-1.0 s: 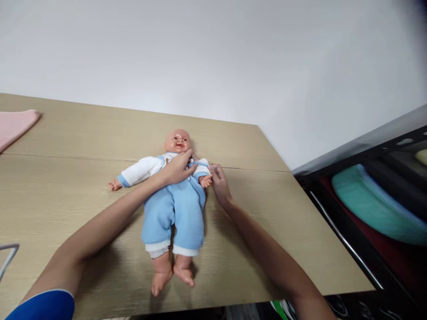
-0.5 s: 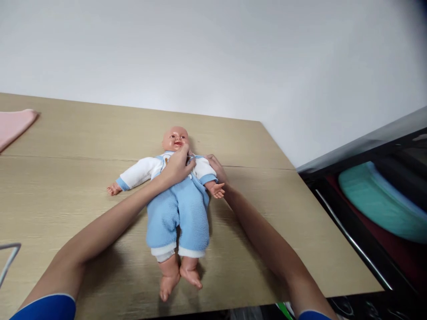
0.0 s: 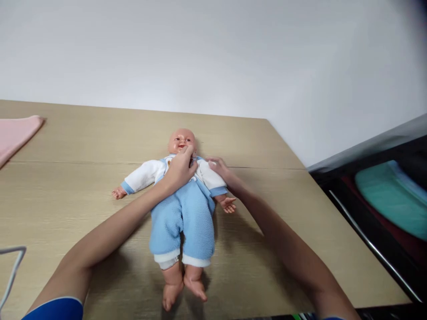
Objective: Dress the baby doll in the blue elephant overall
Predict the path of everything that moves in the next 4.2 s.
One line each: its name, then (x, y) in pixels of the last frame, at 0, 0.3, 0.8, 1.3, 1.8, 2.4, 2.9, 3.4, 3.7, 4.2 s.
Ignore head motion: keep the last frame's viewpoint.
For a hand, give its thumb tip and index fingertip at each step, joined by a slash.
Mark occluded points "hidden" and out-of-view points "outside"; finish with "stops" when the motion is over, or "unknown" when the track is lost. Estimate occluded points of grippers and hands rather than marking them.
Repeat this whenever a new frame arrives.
blue elephant overall: (182, 213) (183, 211) (180, 206) (182, 206) (187, 201) (187, 201) (187, 201) (187, 201) (186, 203) (184, 203)
left hand: (192, 162)/(195, 160) (192, 163)/(197, 160) (173, 167)/(172, 166) (161, 183)/(156, 183) (157, 174)/(153, 175) (178, 304)/(165, 254) (169, 298)/(165, 265) (187, 211)/(183, 197) (213, 181)/(212, 157) (216, 175)/(215, 163)

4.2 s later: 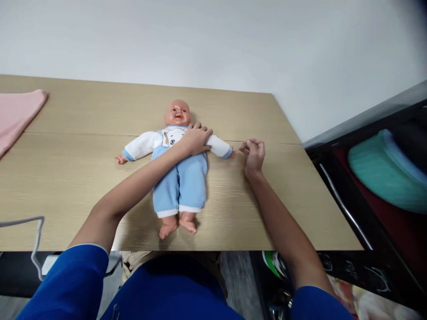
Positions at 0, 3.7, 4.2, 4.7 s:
baby doll in white top: (179, 154) hidden hidden (169, 161)
blue elephant overall: (180, 174) hidden hidden (169, 180)
right hand: (246, 140)/(249, 142) (178, 164)/(179, 154) (207, 156)/(194, 143) (218, 148)/(191, 147)

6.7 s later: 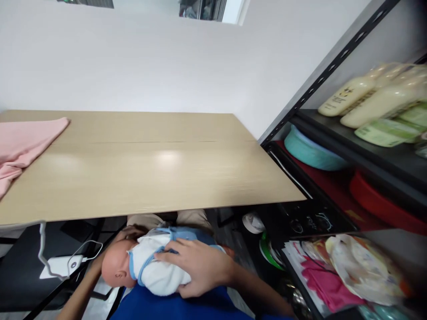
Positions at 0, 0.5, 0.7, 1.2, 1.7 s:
right hand: (174, 296)/(154, 256) (164, 297)/(159, 264) (163, 293)/(159, 275) (195, 274)/(194, 275) (195, 280)/(198, 275)

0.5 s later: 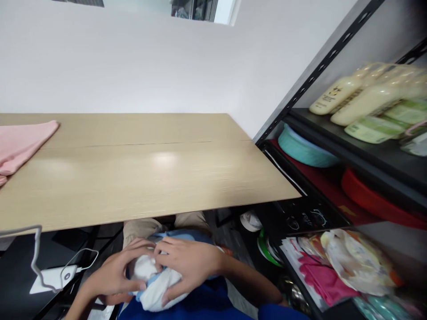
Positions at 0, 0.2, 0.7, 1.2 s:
baby doll in white top: (159, 276) (161, 275) (165, 268) (167, 266)
blue elephant overall: (183, 238) (186, 240) (185, 249) (188, 248)
left hand: (144, 293)/(157, 255) (140, 302)/(157, 254) (148, 290)/(161, 254) (148, 281)/(164, 264)
right hand: (163, 307)/(157, 272) (163, 303)/(158, 283) (195, 279)/(194, 281) (195, 286)/(198, 281)

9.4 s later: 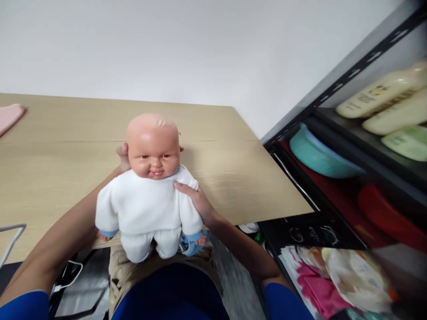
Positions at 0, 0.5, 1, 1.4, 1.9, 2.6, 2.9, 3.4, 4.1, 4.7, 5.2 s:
baby doll in white top: (152, 213) (155, 189) (158, 171) (159, 167) (159, 166) (159, 164) (159, 165) (159, 163) (157, 158) stops
right hand: (173, 183)/(171, 176) (177, 163)/(172, 166) (181, 164)/(185, 152) (182, 167)/(187, 156) (182, 167)/(187, 156) (183, 169)/(187, 156) (182, 168)/(187, 155) (182, 167)/(187, 155) (182, 176)/(188, 157) (185, 218)/(190, 204) (193, 249)/(191, 238)

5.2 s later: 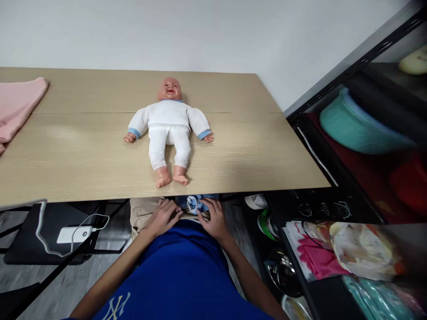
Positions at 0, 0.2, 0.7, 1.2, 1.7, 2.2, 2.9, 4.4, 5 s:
blue elephant overall: (195, 204) (197, 203) (201, 210) (201, 219) (179, 275) (169, 235) hidden (161, 189) (150, 172)
left hand: (179, 213)/(179, 214) (184, 202)/(182, 197) (191, 210)/(188, 200) (188, 212)/(186, 206) (178, 194)/(175, 193) (175, 189)/(172, 153) (160, 220)/(161, 213) (160, 173)/(155, 174) (158, 179)/(157, 175)
right hand: (199, 210)/(198, 201) (194, 210)/(191, 206) (208, 205)/(211, 192) (200, 203)/(200, 206) (181, 226)/(182, 193) (188, 190)/(178, 170) (177, 204)/(170, 191) (164, 175)/(168, 167) (170, 181)/(167, 161)

